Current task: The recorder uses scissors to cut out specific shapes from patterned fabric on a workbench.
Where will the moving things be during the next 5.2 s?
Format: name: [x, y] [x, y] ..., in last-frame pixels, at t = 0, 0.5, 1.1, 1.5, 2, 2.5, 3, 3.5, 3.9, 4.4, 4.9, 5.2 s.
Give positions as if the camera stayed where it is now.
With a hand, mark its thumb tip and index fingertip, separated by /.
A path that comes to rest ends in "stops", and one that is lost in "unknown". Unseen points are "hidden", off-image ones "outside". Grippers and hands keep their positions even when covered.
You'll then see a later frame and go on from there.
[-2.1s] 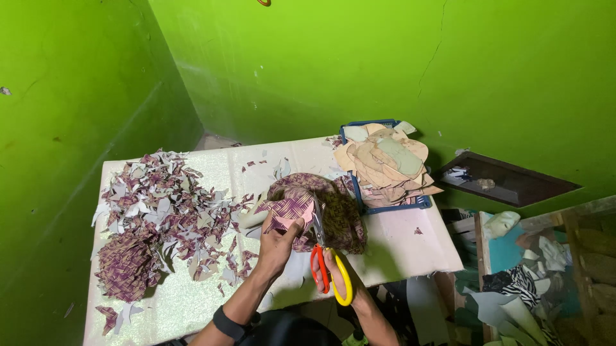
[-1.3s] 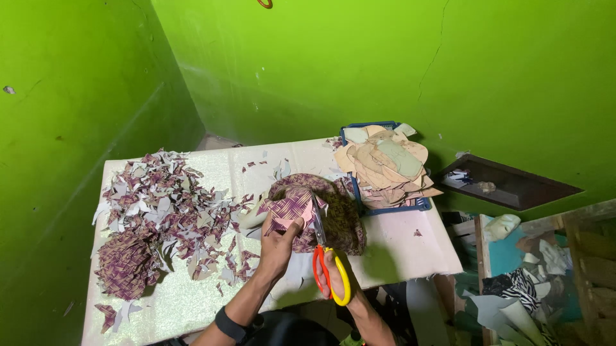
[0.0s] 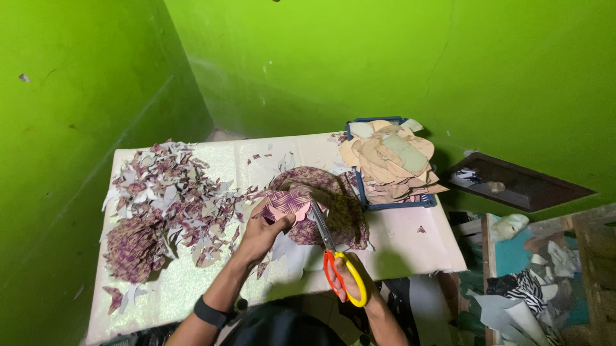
scissors with red and yellow handles: [333, 254] [324, 254] [304, 251] [295, 258] [289, 263] [298, 257] [294, 253] [294, 248] [278, 247] [280, 244] [282, 241] [281, 247]
pink shape template: [292, 214] [279, 222] [257, 222] [245, 223] [227, 232] [217, 233] [215, 234] [213, 230] [220, 231] [218, 228] [234, 221] [245, 221]
large purple patterned fabric sheet: [322, 202] [317, 203] [293, 199] [279, 197] [263, 200] [254, 200] [249, 193] [245, 188] [250, 190] [245, 189] [259, 190] [270, 195]
left hand: [294, 216]/[291, 202] [280, 226]/[277, 209] [258, 224]/[260, 203] [241, 225]/[246, 204] [223, 233]/[239, 211] [214, 234]/[233, 211] [210, 239]/[236, 213] [207, 235]/[234, 213] [212, 238]/[239, 208] [215, 235]/[239, 212] [232, 229]/[249, 205] [242, 228]/[250, 201]
right hand: [341, 262]/[334, 279] [338, 260]/[326, 278] [319, 255]/[306, 274] [306, 264]/[302, 285] [301, 275]/[295, 284] [303, 265]/[308, 263] [294, 278]/[302, 262] [292, 278]/[303, 256] [282, 270]/[296, 255] [284, 269]/[296, 254] [278, 269]/[295, 253] [291, 264]/[293, 265]

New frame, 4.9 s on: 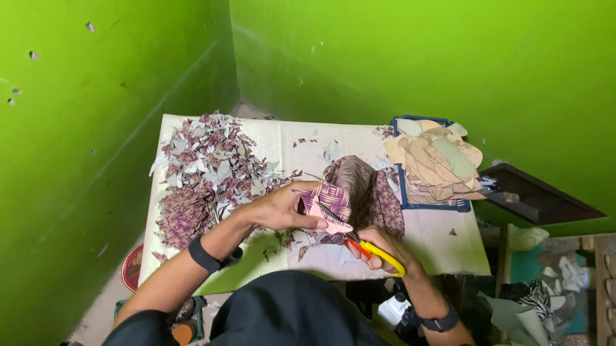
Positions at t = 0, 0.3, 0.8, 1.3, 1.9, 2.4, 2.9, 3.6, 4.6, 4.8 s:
scissors with red and yellow handles: [360, 243] [356, 248] [353, 253] [364, 254] [374, 222] [361, 188] [357, 198] [302, 268] [260, 204] [269, 186]
pink shape template: [324, 220] [332, 220] [338, 226] [347, 234] [342, 219] [325, 199] [322, 222] [278, 298] [219, 222] [206, 185]
large purple patterned fabric sheet: [362, 195] [365, 199] [365, 203] [365, 204] [360, 197] [359, 199] [359, 207] [352, 200] stops
small purple patterned fabric cutout: hidden hidden hidden hidden hidden [316, 196] [308, 224] [277, 291] [221, 218] [214, 181]
left hand: [324, 228]/[338, 206] [330, 227]/[337, 201] [339, 234]/[346, 207] [350, 243]/[360, 213] [341, 225]/[350, 206] [336, 206]/[318, 176] [333, 230]/[310, 205] [278, 304]/[273, 291] [228, 233]/[221, 220] [217, 193]/[206, 180]
right hand: [368, 272]/[362, 254] [378, 268]/[359, 265] [377, 274]/[349, 267] [376, 273]/[358, 270] [391, 226]/[364, 225] [349, 207]/[349, 207] [332, 218]/[343, 209] [282, 288]/[298, 277] [236, 219]/[250, 212] [246, 198]/[261, 193]

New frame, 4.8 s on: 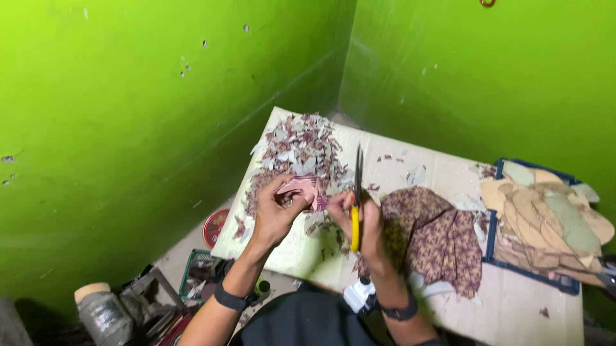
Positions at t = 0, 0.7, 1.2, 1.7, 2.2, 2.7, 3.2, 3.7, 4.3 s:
scissors with red and yellow handles: [355, 204] [355, 208] [359, 210] [353, 217] [366, 216] [370, 209] [374, 215] [379, 220] [383, 222]
pink shape template: [302, 187] [342, 135] [353, 145] [348, 147] [351, 150] [350, 149] [357, 154] [364, 157] [370, 168]
small purple patterned fabric cutout: [310, 185] [354, 131] [363, 141] [355, 142] [357, 143] [351, 143] [356, 148] [364, 150] [368, 160]
left hand: [309, 197]/[303, 183] [351, 140]/[343, 133] [361, 151]/[352, 145] [357, 153]/[347, 146] [360, 156]/[351, 148] [359, 156]/[353, 148] [367, 162]/[362, 152] [370, 168]/[365, 156] [375, 182]/[374, 170]
right hand: [332, 209]/[346, 208] [348, 212]/[345, 203] [354, 213]/[349, 213] [351, 224]/[346, 231] [370, 228]/[357, 223] [375, 222]/[359, 215] [381, 234]/[362, 219] [384, 236]/[366, 236] [388, 242]/[369, 235]

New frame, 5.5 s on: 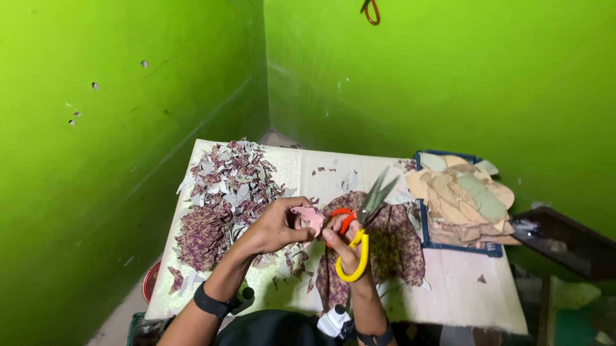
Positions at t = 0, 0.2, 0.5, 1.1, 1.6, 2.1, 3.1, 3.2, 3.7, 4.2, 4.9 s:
scissors with red and yellow handles: [358, 227] [356, 227] [354, 230] [354, 232] [330, 248] [328, 245] [323, 242] [323, 244] [328, 256] [332, 257] [343, 243]
pink shape template: [310, 217] [310, 227] [311, 224] [312, 201] [310, 196] [308, 195] [309, 202] [308, 203] [304, 221] [308, 223] [304, 212]
small purple patterned fabric cutout: [312, 211] [311, 220] [311, 218] [315, 197] [312, 192] [306, 188] [305, 195] [304, 195] [303, 213] [307, 214] [299, 205]
left hand: [313, 234]/[311, 225] [312, 244]/[310, 232] [317, 226]/[315, 223] [310, 204]/[308, 203] [309, 201]/[306, 195] [308, 203]/[302, 192] [310, 209]/[306, 197] [311, 208]/[305, 197] [302, 229]/[301, 220] [307, 230]/[305, 221] [302, 211]/[298, 204]
right hand: [327, 233]/[338, 229] [322, 235]/[336, 228] [324, 231]/[335, 229] [341, 240]/[338, 236] [330, 266]/[318, 256] [322, 262]/[320, 253] [327, 266]/[314, 256] [328, 266]/[315, 261] [331, 281]/[320, 267] [334, 280]/[328, 275] [316, 247]/[324, 246]

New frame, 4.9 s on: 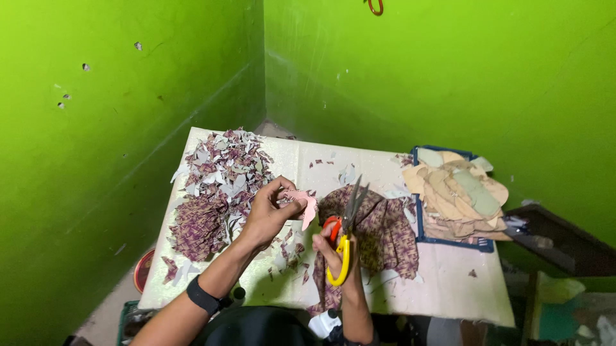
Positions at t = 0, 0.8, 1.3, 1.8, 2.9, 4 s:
scissors with red and yellow handles: [344, 234] [338, 260] [341, 268] stops
pink shape template: [305, 203] [239, 251] [210, 268] [201, 284] [222, 219] [247, 268]
small purple patterned fabric cutout: [300, 196] [232, 248] [211, 271] [197, 284] [179, 202] hidden
left hand: [303, 201]/[299, 195] [236, 253]/[241, 242] [211, 276]/[208, 250] [194, 282]/[202, 275] [178, 217]/[172, 189] [245, 268]/[248, 265]
right hand: [317, 238]/[324, 237] [339, 272]/[340, 276] [256, 270]/[256, 262] [203, 286]/[211, 282] [229, 221]/[234, 220] [287, 303]/[290, 301]

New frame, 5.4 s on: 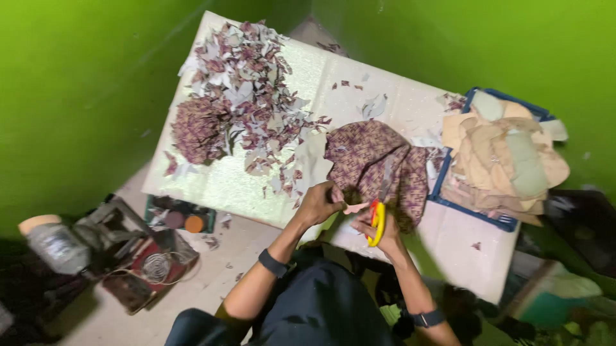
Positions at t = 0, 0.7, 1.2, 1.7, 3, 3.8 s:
scissors with red and yellow handles: [379, 206] [421, 173] [433, 163] [444, 150] [596, 34] [441, 127]
large purple patterned fabric sheet: [371, 168] [367, 165] [389, 169] [359, 107] [365, 113] [366, 162]
left hand: [344, 205]/[339, 199] [324, 204]/[323, 196] [354, 138]/[377, 126] [310, 105]/[339, 72] [269, 145]/[275, 114] [301, 141]/[324, 147]
right hand: [356, 222]/[367, 220] [400, 189]/[408, 182] [413, 190]/[416, 184] [408, 185]/[422, 158] [521, 83]/[537, 68] [421, 157]/[433, 150]

